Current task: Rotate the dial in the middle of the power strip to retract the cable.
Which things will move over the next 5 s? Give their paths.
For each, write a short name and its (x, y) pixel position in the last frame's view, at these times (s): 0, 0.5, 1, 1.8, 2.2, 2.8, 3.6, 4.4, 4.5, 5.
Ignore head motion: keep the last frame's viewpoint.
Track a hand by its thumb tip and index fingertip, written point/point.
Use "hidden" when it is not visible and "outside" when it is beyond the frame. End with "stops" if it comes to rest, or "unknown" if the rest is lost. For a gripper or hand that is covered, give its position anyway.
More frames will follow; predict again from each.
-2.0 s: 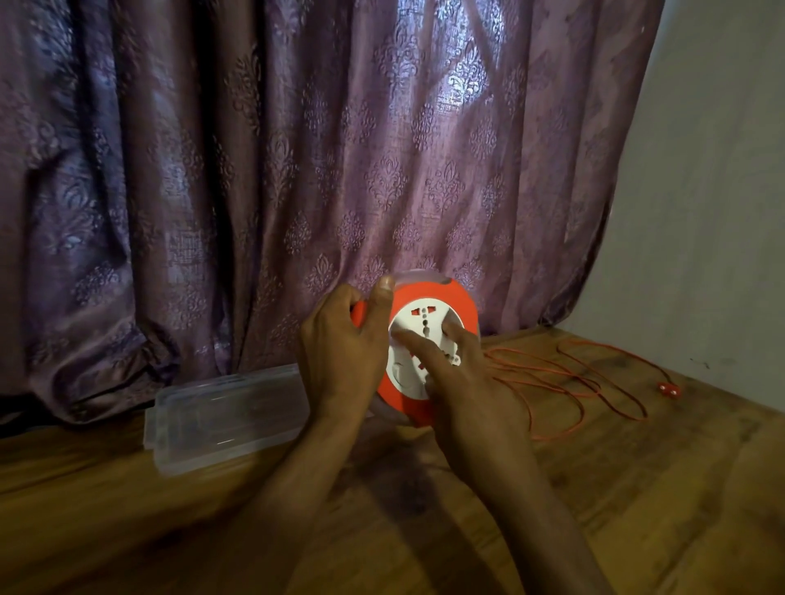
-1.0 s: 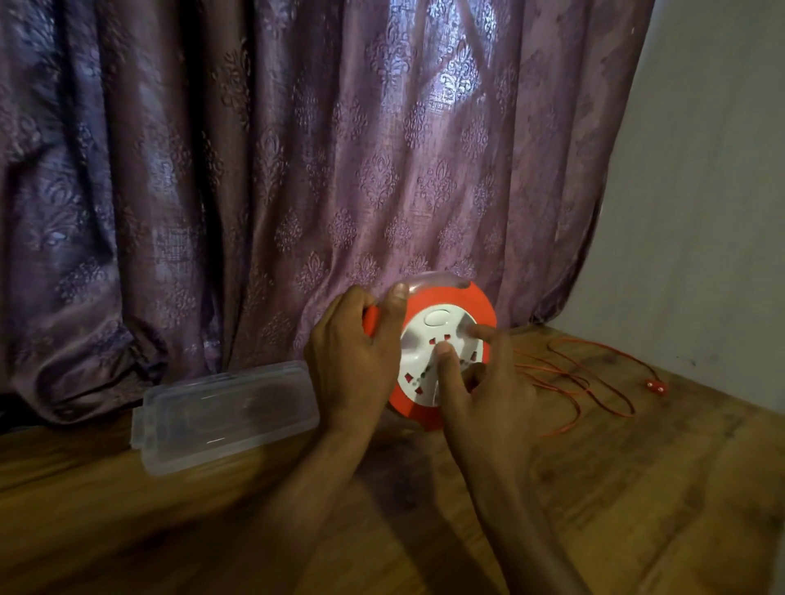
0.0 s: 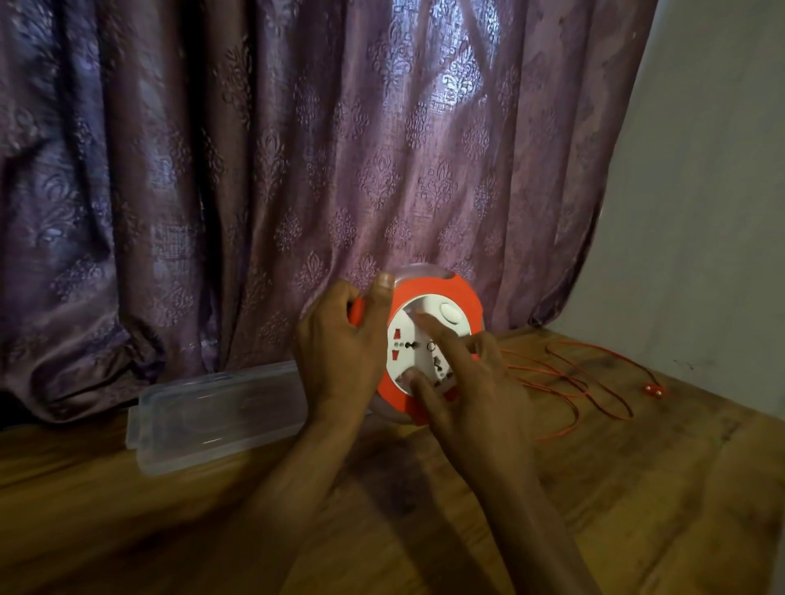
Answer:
left hand: (385, 273)/(358, 320) (392, 280)/(364, 325) (381, 274)/(354, 322) (399, 286)/(374, 329) (369, 266)/(349, 318) (391, 278)/(363, 324) (372, 270)/(351, 321) (396, 279)/(367, 324) (389, 277)/(361, 325) (388, 276)/(355, 325)
right hand: (406, 372)/(420, 308) (451, 344)/(457, 318) (426, 397)/(385, 328) (434, 346)/(461, 328) (435, 406)/(389, 315) (404, 357)/(442, 308) (430, 390)/(397, 329) (445, 344)/(457, 322) (444, 349)/(454, 319) (424, 404)/(391, 331)

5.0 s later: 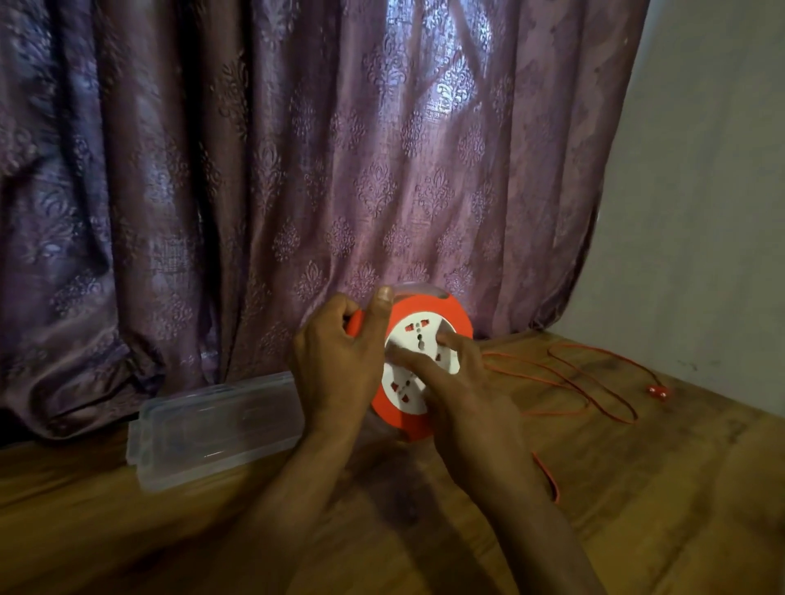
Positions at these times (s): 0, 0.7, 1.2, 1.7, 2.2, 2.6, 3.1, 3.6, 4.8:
orange and white round power strip reel with orange cable: (416, 361) (438, 361) (420, 350) (425, 351) (429, 353) (426, 351) (412, 340) (418, 349) (411, 349)
left hand: (386, 284)/(354, 335) (396, 294)/(371, 339) (377, 280)/(351, 331) (385, 282)/(357, 328) (392, 283)/(365, 328) (382, 281)/(358, 329) (367, 265)/(343, 316) (381, 272)/(353, 320) (369, 277)/(346, 330)
right hand: (426, 412)/(390, 339) (445, 352)/(464, 333) (428, 403)/(391, 327) (410, 380)/(419, 315) (411, 375)/(435, 313) (435, 359)/(450, 323) (442, 409)/(394, 338) (434, 404)/(386, 328) (430, 412)/(386, 334)

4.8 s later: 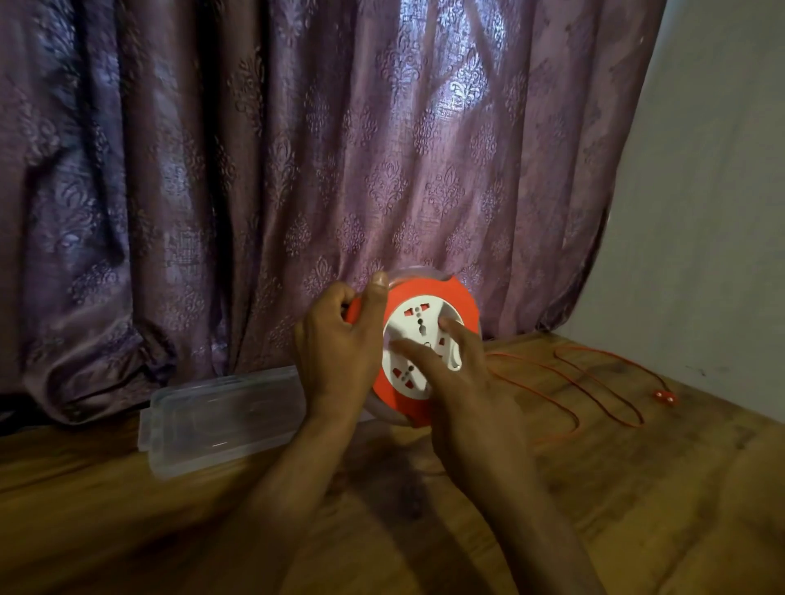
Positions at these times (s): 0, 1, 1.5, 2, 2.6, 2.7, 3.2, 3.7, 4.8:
orange and white round power strip reel with orange cable: (421, 346) (433, 350) (430, 351) (438, 358) (418, 345) (422, 347) (438, 349) (436, 351) (430, 352)
left hand: (381, 273)/(357, 325) (397, 276)/(366, 322) (392, 278)/(364, 327) (408, 283)/(375, 327) (371, 272)/(351, 326) (380, 272)/(355, 326) (391, 274)/(369, 327) stops
right hand: (437, 409)/(396, 330) (414, 375)/(434, 315) (436, 359)/(457, 316) (413, 366)/(451, 316) (421, 397)/(396, 320) (427, 405)/(393, 326) (414, 366)/(445, 309) (449, 355)/(464, 322) (431, 389)/(411, 327)

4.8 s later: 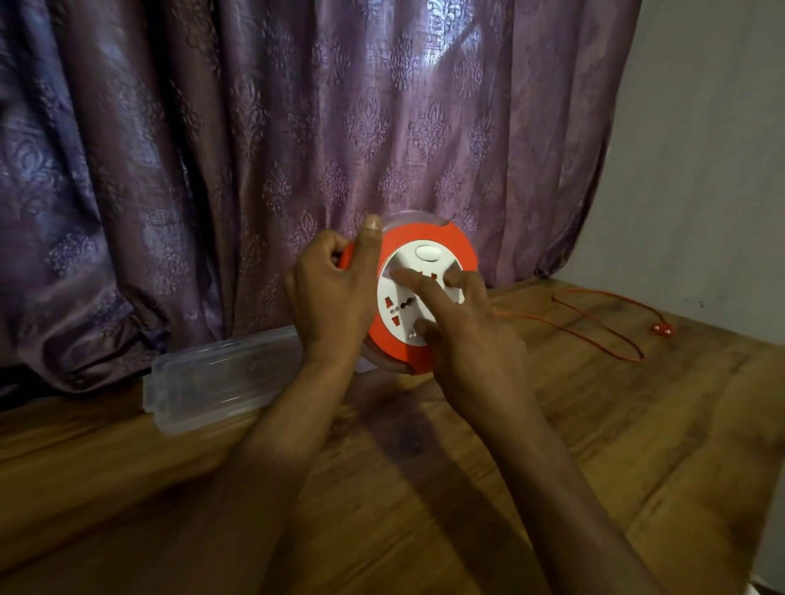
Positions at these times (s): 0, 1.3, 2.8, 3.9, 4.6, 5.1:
orange and white round power strip reel with orange cable: (418, 292) (410, 280) (410, 286) (434, 291) (405, 278) (413, 290)
left hand: (369, 214)/(349, 274) (353, 205)/(341, 264) (355, 213)/(346, 269) (384, 221)/(367, 273) (349, 207)/(332, 268) (363, 212)/(345, 271)
right hand: (423, 330)/(397, 268) (420, 329)/(389, 268) (429, 335)/(386, 276) (407, 300)/(467, 293) (434, 339)/(385, 271) (431, 336)/(377, 279)

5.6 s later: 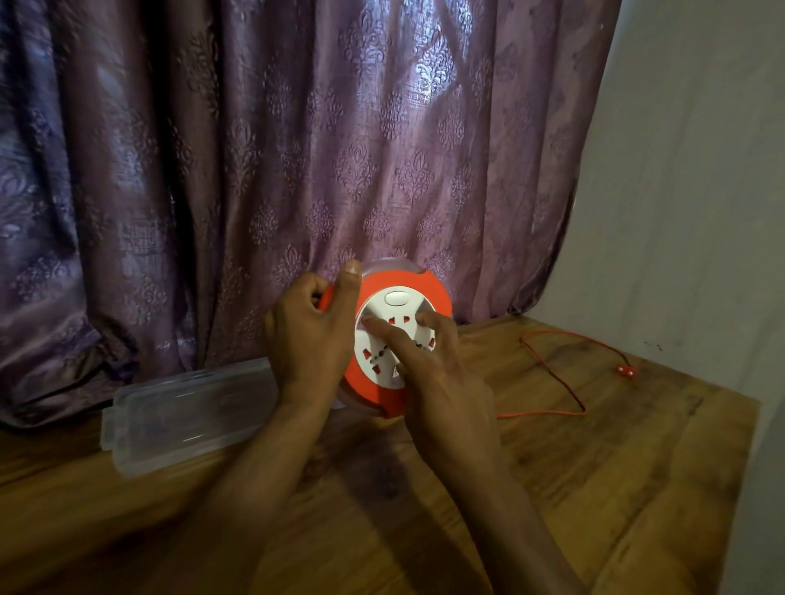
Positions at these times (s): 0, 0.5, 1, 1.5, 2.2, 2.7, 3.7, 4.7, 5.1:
orange and white round power strip reel with orange cable: (395, 336) (401, 337) (413, 339) (389, 332) (395, 340) (428, 350) (398, 336) (359, 312) (368, 319)
left hand: (350, 262)/(334, 313) (353, 263)/(334, 315) (372, 270)/(350, 321) (345, 258)/(328, 311) (356, 261)/(331, 314) (394, 277)/(362, 325) (361, 256)/(336, 306) (308, 234)/(297, 289) (322, 240)/(307, 293)
right hand: (408, 393)/(365, 312) (392, 371)/(389, 301) (393, 344)/(429, 303) (404, 361)/(395, 302) (388, 369)/(379, 308) (412, 334)/(447, 332) (377, 365)/(396, 304) (377, 352)/(338, 293) (361, 347)/(357, 292)

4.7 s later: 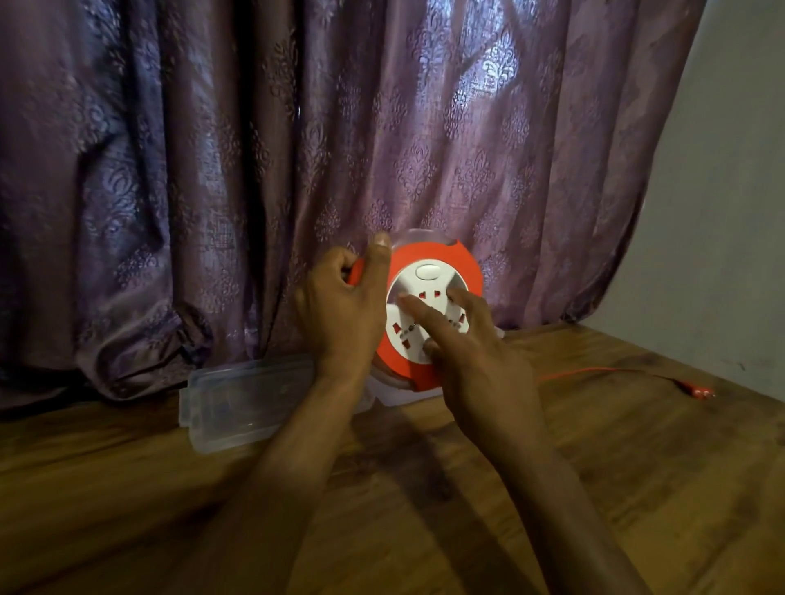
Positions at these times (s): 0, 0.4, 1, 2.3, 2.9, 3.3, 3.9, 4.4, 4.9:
orange and white round power strip reel with orange cable: (424, 310) (433, 319) (471, 326) (461, 323) (449, 317) (465, 329) (438, 317) (466, 331) (435, 315)
left hand: (379, 232)/(364, 286) (392, 238)/(374, 290) (437, 259)/(408, 306) (424, 256)/(397, 296) (411, 245)/(387, 294) (439, 263)/(406, 304) (398, 242)/(373, 295) (441, 266)/(405, 306) (398, 245)/(376, 292)
right hand: (439, 352)/(405, 291) (424, 346)/(423, 290) (465, 309)/(497, 308) (464, 313)/(491, 303) (427, 344)/(441, 282) (449, 313)/(486, 314) (435, 350)/(417, 292) (455, 317)/(484, 316) (438, 348)/(428, 287)

